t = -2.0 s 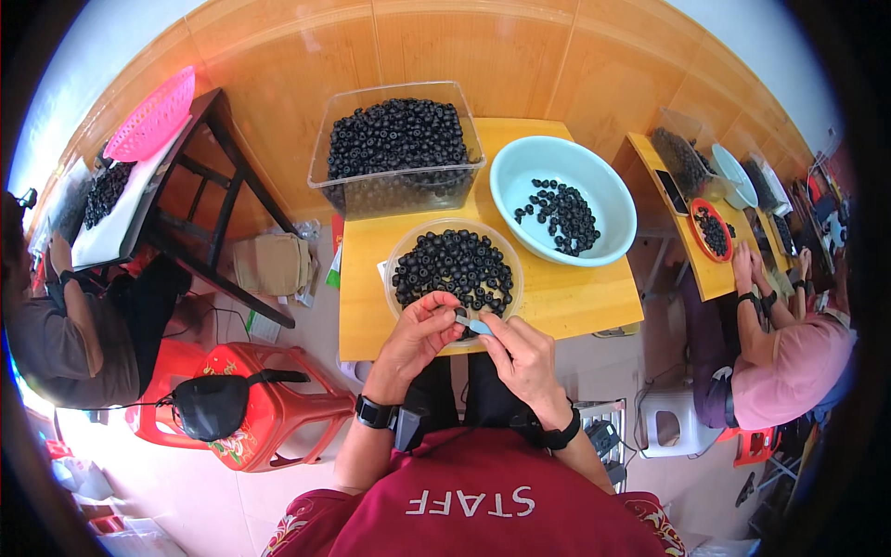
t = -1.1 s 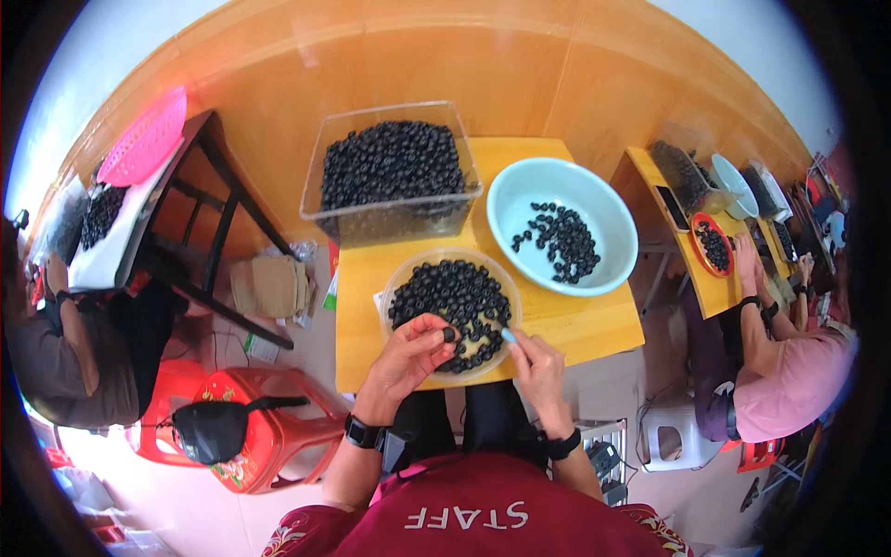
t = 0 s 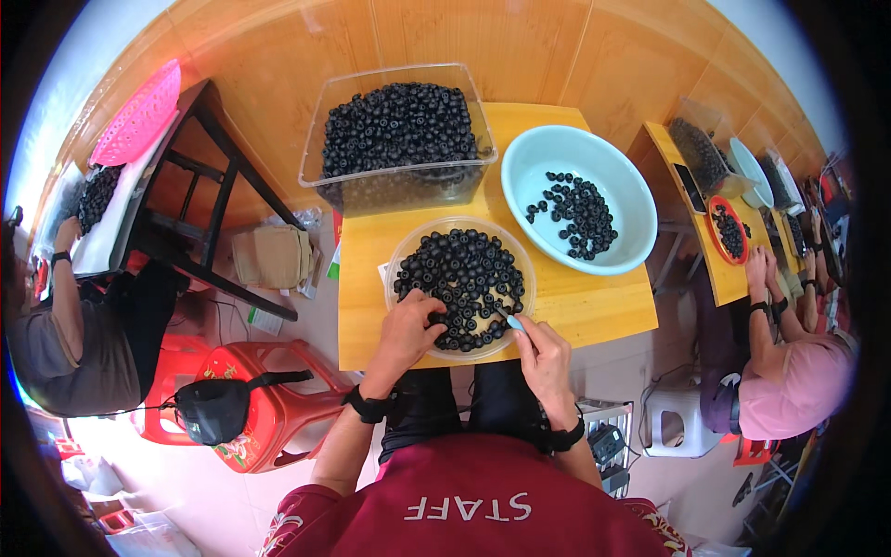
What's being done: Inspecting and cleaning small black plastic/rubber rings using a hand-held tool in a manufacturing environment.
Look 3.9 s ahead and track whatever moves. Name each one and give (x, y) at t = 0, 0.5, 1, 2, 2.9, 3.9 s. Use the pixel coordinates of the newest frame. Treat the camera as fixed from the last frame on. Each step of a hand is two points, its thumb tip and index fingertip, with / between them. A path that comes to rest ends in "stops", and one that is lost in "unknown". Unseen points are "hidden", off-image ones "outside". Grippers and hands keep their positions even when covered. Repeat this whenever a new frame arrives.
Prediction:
small blue-handled knife: (514, 323) (512, 324) (478, 333) (497, 307) (501, 330) (507, 326)
small black ring: (436, 317) (450, 314) (461, 319) (461, 344) (535, 219) hidden
left hand: (438, 328)/(440, 311) (440, 316)/(446, 305) (450, 321)/(452, 308) (448, 345)/(446, 334) (537, 240)/(540, 229) (449, 323)/(448, 308)
right hand: (518, 332)/(519, 318) (516, 333)/(516, 318) (482, 345)/(484, 325) (501, 323)/(500, 305) (508, 339)/(510, 327) (513, 335)/(514, 325)

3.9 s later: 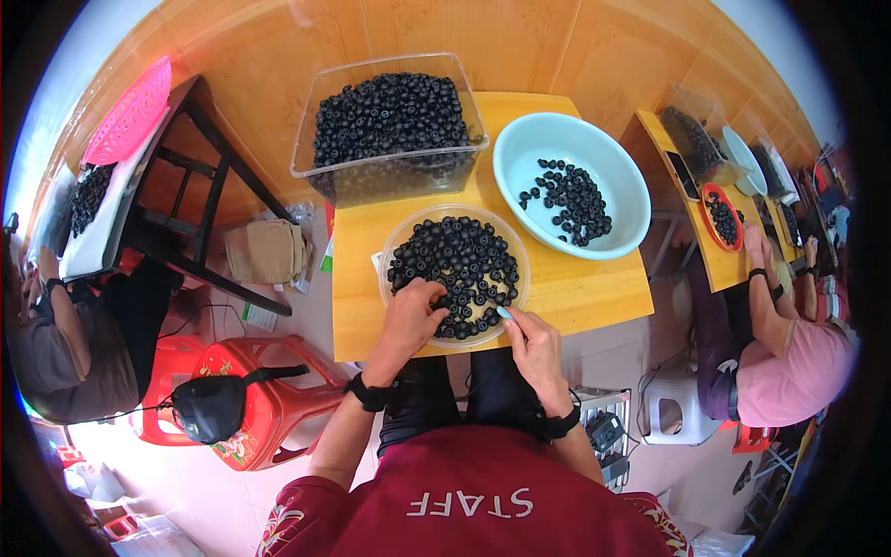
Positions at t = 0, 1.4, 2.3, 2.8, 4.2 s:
small blue-handled knife: (503, 313) (481, 318) (516, 299) (540, 312) (503, 319)
small black ring: (439, 304) (463, 305) (463, 309) (546, 193) hidden
left hand: (443, 311)/(442, 296) (450, 300)/(458, 292) (449, 307)/(456, 297) (547, 197)/(551, 192) (454, 306)/(456, 291)
right hand: (509, 321)/(509, 312) (486, 331)/(490, 306) (521, 309)/(522, 294) (545, 323)/(545, 309) (509, 330)/(509, 312)

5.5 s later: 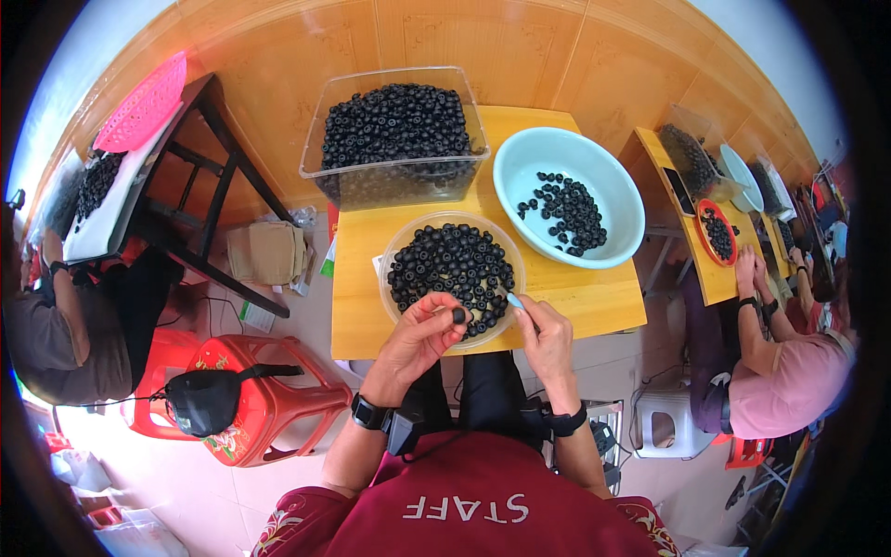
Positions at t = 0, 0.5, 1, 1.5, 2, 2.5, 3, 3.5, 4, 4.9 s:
small blue-handled knife: (514, 301) (499, 321) (500, 323) (500, 318) (500, 318) (493, 320) (470, 328) (473, 330) (499, 310) (539, 323)
left hand: (446, 316)/(453, 304) (461, 314)/(468, 300) (564, 216)/(561, 192) (425, 319)/(425, 308) (436, 322)/(434, 311) (438, 311)/(440, 293) (443, 317)/(446, 302) (443, 321)/(441, 311) (441, 327)/(440, 315) (476, 245)/(476, 233)
right hand: (520, 311)/(521, 299) (506, 330)/(507, 318) (501, 331)/(502, 319) (504, 326)/(504, 316) (505, 326)/(506, 315) (498, 330)/(498, 313) (475, 339)/(478, 318) (481, 339)/(480, 319) (505, 320)/(506, 308) (539, 334)/(543, 317)

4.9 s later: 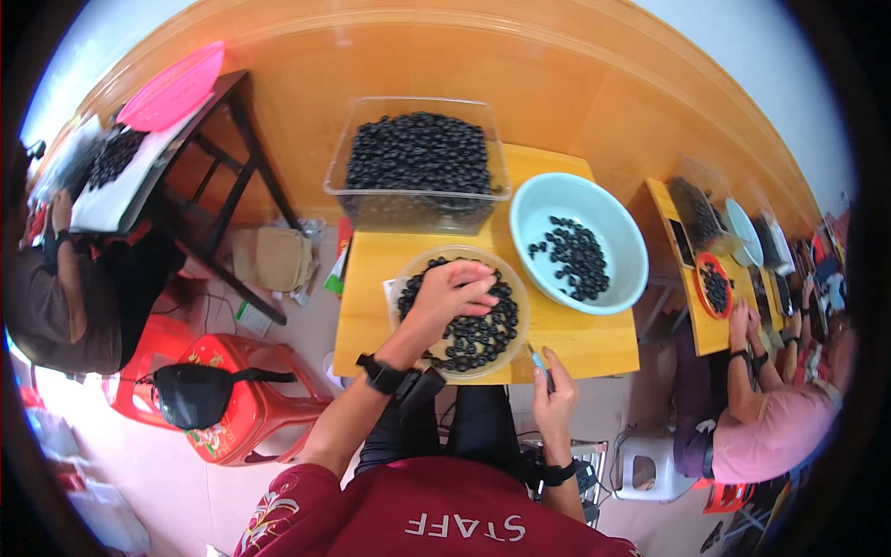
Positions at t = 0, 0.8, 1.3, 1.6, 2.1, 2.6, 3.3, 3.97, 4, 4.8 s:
small blue-handled knife: (537, 361) (495, 421) (488, 453) hidden hidden hidden (477, 444) (479, 432) stops
left hand: (488, 281)/(489, 270) (263, 296)/(265, 291) (362, 280)/(341, 264) (372, 278)/(351, 258) (382, 272)/(348, 257) (375, 268)/(343, 251) (313, 327)/(307, 321) (416, 348)/(418, 338) (422, 345)/(423, 336) (432, 317)/(430, 301)
right hand: (536, 371)/(542, 355) (495, 428)/(495, 418) (492, 455)/(482, 448) (487, 448)/(478, 443) (483, 445)/(475, 439) (481, 447)/(474, 441) (473, 452)/(473, 444) (475, 441)/(479, 434) (475, 440)/(479, 433) (474, 438)/(475, 428)

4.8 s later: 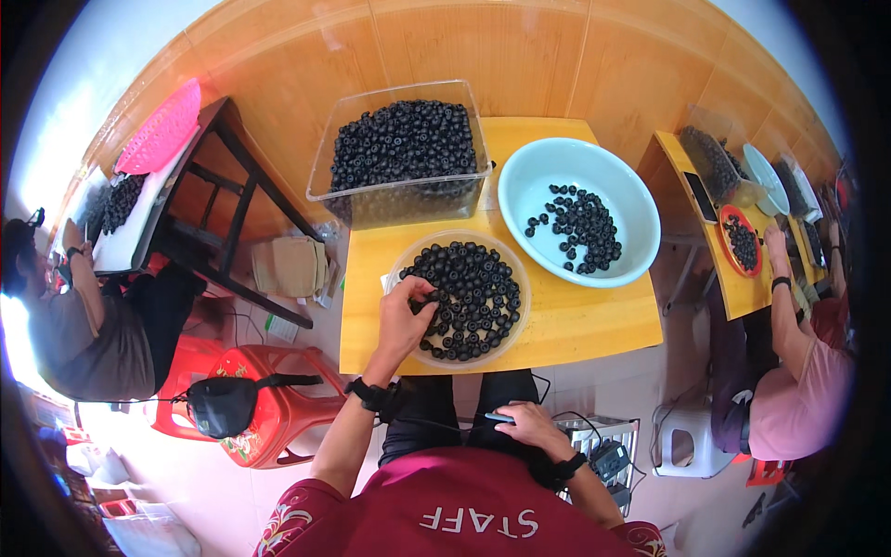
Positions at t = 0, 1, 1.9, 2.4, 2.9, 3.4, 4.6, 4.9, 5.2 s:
small blue-handled knife: (498, 416) (479, 356) (474, 357) (504, 320) (494, 337) (504, 339) (515, 348) (515, 351) (501, 344)
small black ring: (432, 297) (465, 342) (458, 345) (448, 367) (436, 342) (437, 346) hidden hidden hidden
small black ring: hidden hidden hidden hidden hidden hidden hidden (434, 294) (435, 317)
left hand: (433, 307)/(428, 291) (455, 344)/(461, 329) (446, 345)/(449, 337) (437, 365)/(441, 357) (425, 343)/(433, 329) (431, 340)/(439, 333) (427, 299)/(426, 288) (439, 299)/(436, 291) (425, 311)/(435, 303)
right hand: (494, 426)/(495, 415) (487, 366)/(487, 344) (481, 369)/(482, 345) (510, 328)/(513, 313) (501, 349)/(505, 330) (510, 349)/(515, 335) (520, 358)/(523, 347) (518, 361)/(522, 349) (506, 355)/(507, 340)

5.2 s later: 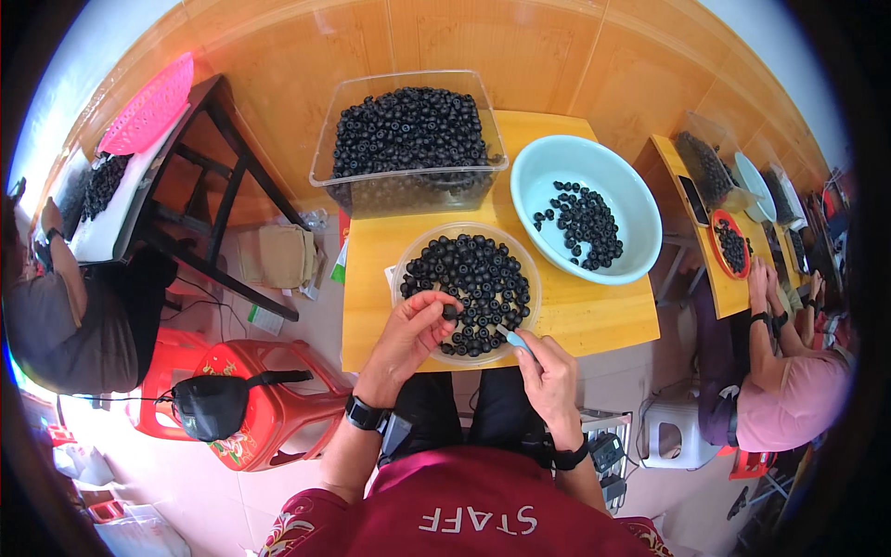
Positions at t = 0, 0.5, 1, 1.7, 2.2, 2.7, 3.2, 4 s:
small blue-handled knife: (514, 340) (484, 347) (486, 348) (532, 318) (519, 338) (527, 346) stops
small black ring: (450, 312) (466, 330) (468, 333) (462, 342) (454, 323) hidden hidden hidden
left hand: (440, 306)/(449, 297) (453, 327)/(461, 314) (457, 332)/(461, 319) (453, 342)/(457, 330) (459, 327)/(448, 316) (528, 222)/(528, 203) (475, 297)/(476, 286) (474, 297)/(480, 286)
right hand: (519, 350)/(521, 335) (488, 358)/(492, 337) (491, 357)/(494, 335) (539, 327)/(538, 317) (526, 348)/(526, 338) (533, 356)/(534, 347) stops

